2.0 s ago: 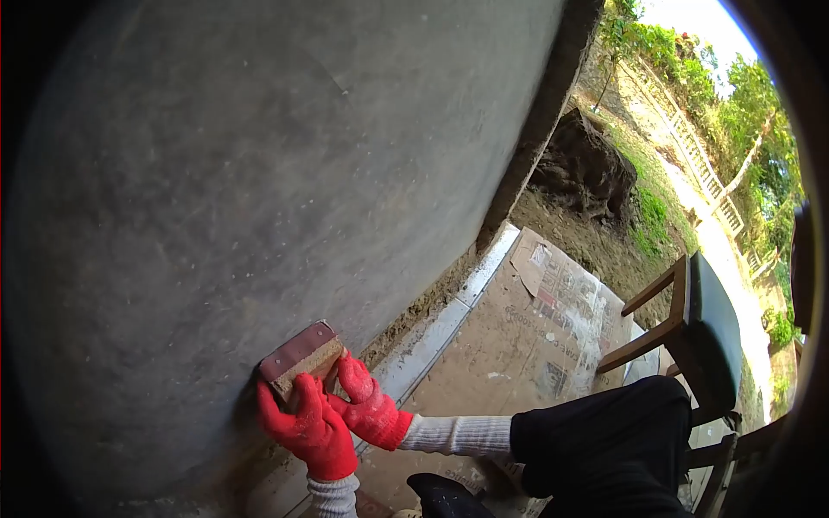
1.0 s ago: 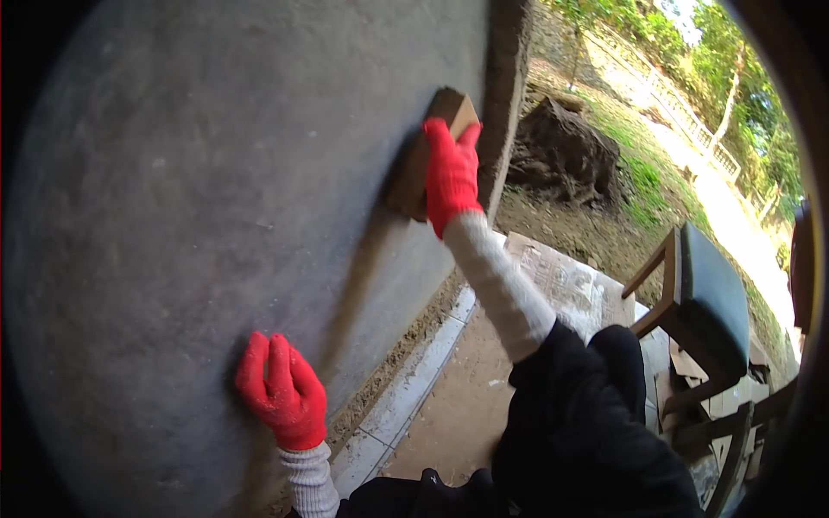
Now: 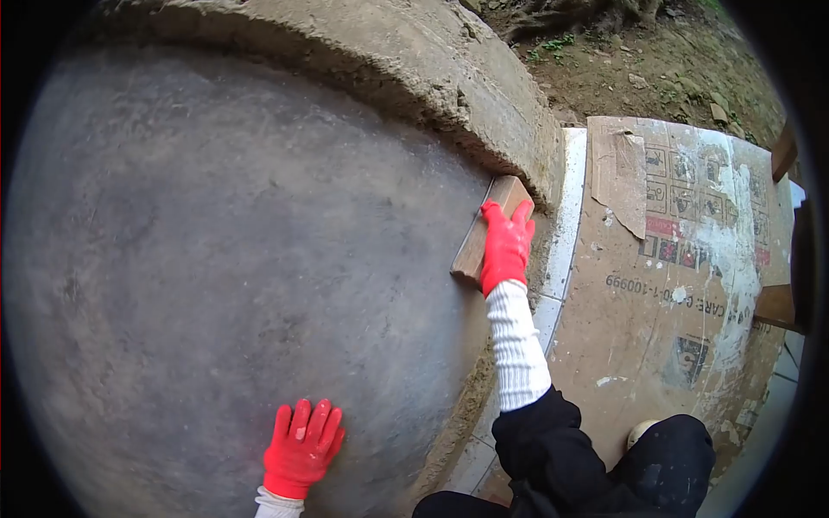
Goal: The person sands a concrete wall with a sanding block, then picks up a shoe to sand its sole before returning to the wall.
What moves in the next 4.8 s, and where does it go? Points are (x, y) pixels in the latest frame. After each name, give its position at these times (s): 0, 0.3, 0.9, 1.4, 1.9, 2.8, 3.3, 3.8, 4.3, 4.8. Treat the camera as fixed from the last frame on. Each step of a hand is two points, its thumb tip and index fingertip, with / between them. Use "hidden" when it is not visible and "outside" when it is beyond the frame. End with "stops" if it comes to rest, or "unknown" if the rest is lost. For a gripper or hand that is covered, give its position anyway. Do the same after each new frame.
wooden sanding block with maroon sandpaper: (492, 231) (438, 320) (479, 286) (484, 277) (500, 260) (480, 294) (439, 395) (407, 442) (402, 462) (403, 463)
left hand: (330, 429)/(328, 412) (335, 429)/(331, 410) (335, 426)/(330, 408) (333, 426)/(330, 408) (333, 425)/(330, 407) (330, 421)/(329, 406) (325, 423)/(324, 409) (319, 474)/(304, 472) (374, 503)/(357, 495) (377, 498)/(364, 491)
right hand: (477, 219)/(517, 208) (412, 336)/(464, 294) (464, 278)/(507, 252) (469, 268)/(511, 243) (485, 255)/(523, 235) (470, 283)/(509, 254) (425, 393)/(468, 360) (392, 453)/(421, 429) (394, 462)/(416, 448) (395, 459)/(417, 442)

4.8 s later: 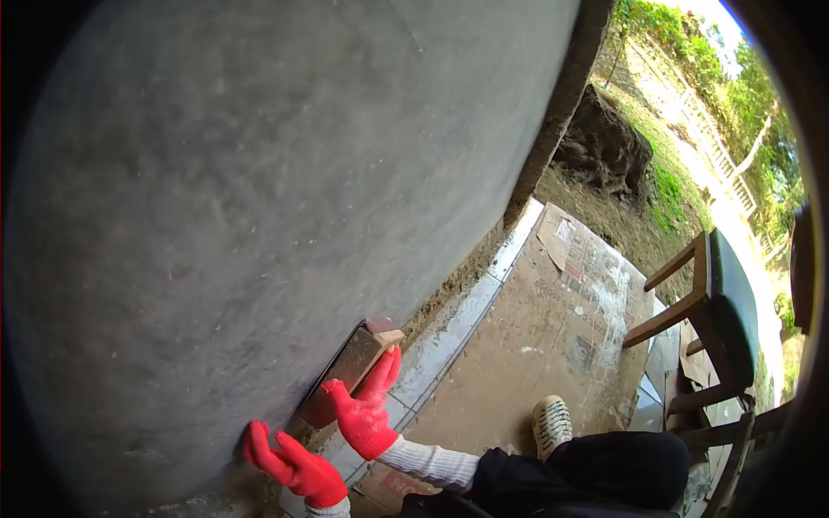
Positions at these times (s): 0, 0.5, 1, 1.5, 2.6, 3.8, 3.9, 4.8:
wooden sanding block with maroon sandpaper: (355, 368) (349, 369) (337, 381) (327, 391) (323, 388) (296, 414) (310, 402) (297, 416)
left hand: (280, 436)/(252, 418) (273, 447)/(248, 429) (265, 478)/(234, 461) (277, 479)/(250, 462) (284, 491)/(259, 479) (316, 498)/(288, 506) (321, 497)/(292, 508) (347, 482)/(321, 488)
right hand: (339, 361)/(404, 329) (347, 354)/(406, 327) (332, 371)/(393, 342) (321, 387)/(379, 356) (309, 403)/(362, 359) (314, 442)/(277, 445) (321, 431)/(289, 444) (316, 421)/(288, 449)

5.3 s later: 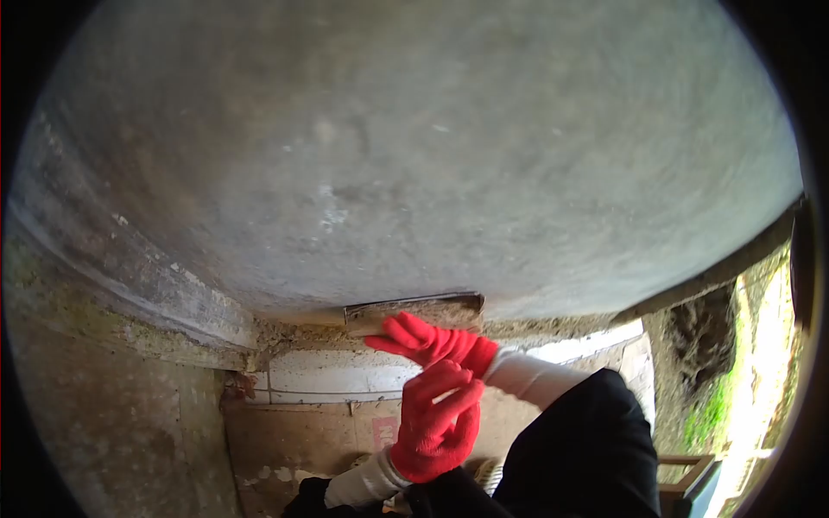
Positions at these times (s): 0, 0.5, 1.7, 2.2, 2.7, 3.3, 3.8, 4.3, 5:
wooden sanding block with maroon sandpaper: (414, 315) (470, 315) (441, 315) (476, 313) (511, 315) (475, 314) (428, 325) (383, 302) (317, 299)
left hand: (460, 398)/(475, 383) (455, 397)/(466, 380) (431, 403)/(446, 380) (408, 401)/(417, 376) (406, 397)/(409, 375) (438, 402)/(433, 377) (425, 391)/(401, 369) (378, 331)/(353, 304) (374, 310)/(278, 316)
right hand: (426, 328)/(385, 335) (477, 329)/(441, 330) (441, 329)/(408, 331) (449, 328)/(440, 325) (472, 332)/(480, 322) (427, 334)/(451, 321) (412, 354)/(401, 339) (410, 331)/(411, 314) (465, 323)/(465, 296)

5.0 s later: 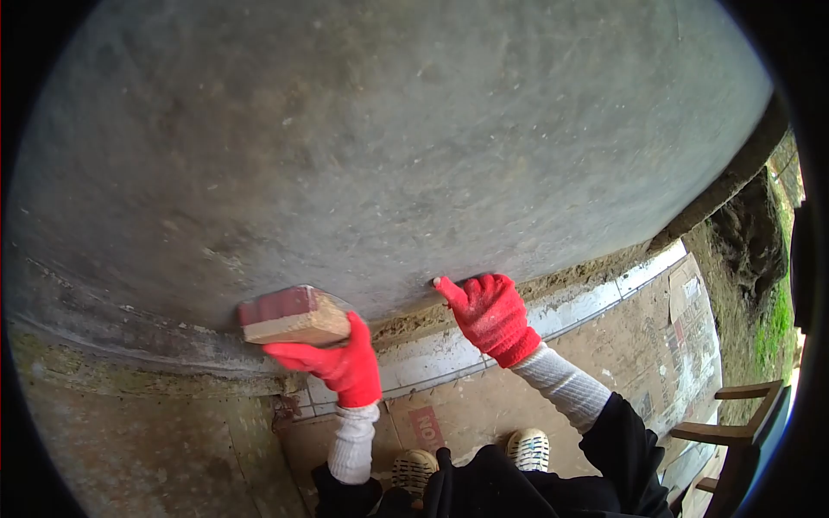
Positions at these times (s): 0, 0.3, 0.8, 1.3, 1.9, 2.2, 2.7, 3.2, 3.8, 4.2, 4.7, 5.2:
wooden sanding block with maroon sandpaper: (294, 319) (277, 331) (223, 323) (246, 330) (248, 328) (264, 337) (246, 325) (264, 319) (238, 332) (239, 333) (240, 310) (245, 329)
left hand: (355, 314)/(262, 342) (318, 317)/(242, 347) (283, 319)/(208, 345) (287, 318)/(220, 343) (295, 313)/(221, 341) (304, 318)/(237, 341) (299, 314)/(230, 337) (305, 312)/(233, 345) (291, 313)/(215, 343) (290, 316)/(217, 346) (285, 311)/(209, 341) (291, 311)/(216, 344)
right hand: (458, 301)/(443, 276) (452, 320)/(441, 285) (455, 367)/(444, 328) (456, 381)/(451, 335) (462, 401)/(456, 357) (464, 401)/(459, 357) (466, 407)/(454, 370) stops

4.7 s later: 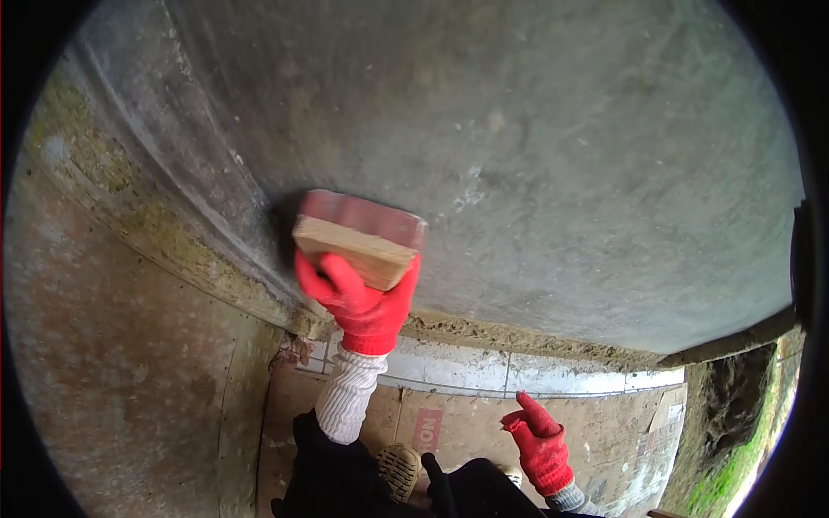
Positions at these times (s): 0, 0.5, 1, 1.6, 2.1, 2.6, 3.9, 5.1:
wooden sanding block with maroon sandpaper: (359, 238) (352, 260) (331, 263) (345, 215) (357, 250) (342, 267) (363, 281) (359, 279)
left hand: (396, 264)/(310, 252) (399, 266)/(321, 260) (386, 263)/(296, 253) (397, 248)/(300, 235) (394, 264)/(317, 253) (383, 266)/(310, 254) (403, 284)/(328, 264) (402, 280)/(322, 266)
right hand: (512, 423)/(518, 392) (514, 421)/(518, 391) (519, 416)/(526, 386) (603, 362)/(636, 326) (697, 254)/(733, 235) stops

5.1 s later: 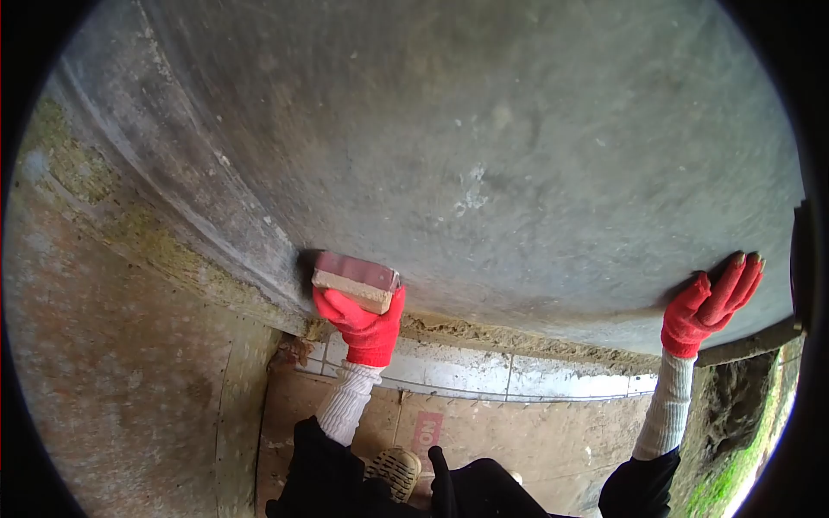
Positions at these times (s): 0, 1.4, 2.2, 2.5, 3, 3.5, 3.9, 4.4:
wooden sanding block with maroon sandpaper: (356, 282) (397, 274) (389, 281) (433, 267) (465, 282) (556, 302) (577, 307) (569, 325)
left hand: (401, 283)/(317, 269) (424, 274)/(354, 262) (429, 287)/(344, 279) (463, 284)/(391, 274) (497, 312)/(439, 292) (540, 361)/(541, 316) (486, 352)/(525, 311) (405, 289)/(397, 282)
right hand: (710, 269)/(743, 246) (708, 272)/(741, 252) (707, 273)/(741, 253) (708, 273)/(740, 252) (575, 333)/(607, 321) (528, 321)/(563, 321) (546, 321)/(592, 326) (536, 318)/(586, 332)

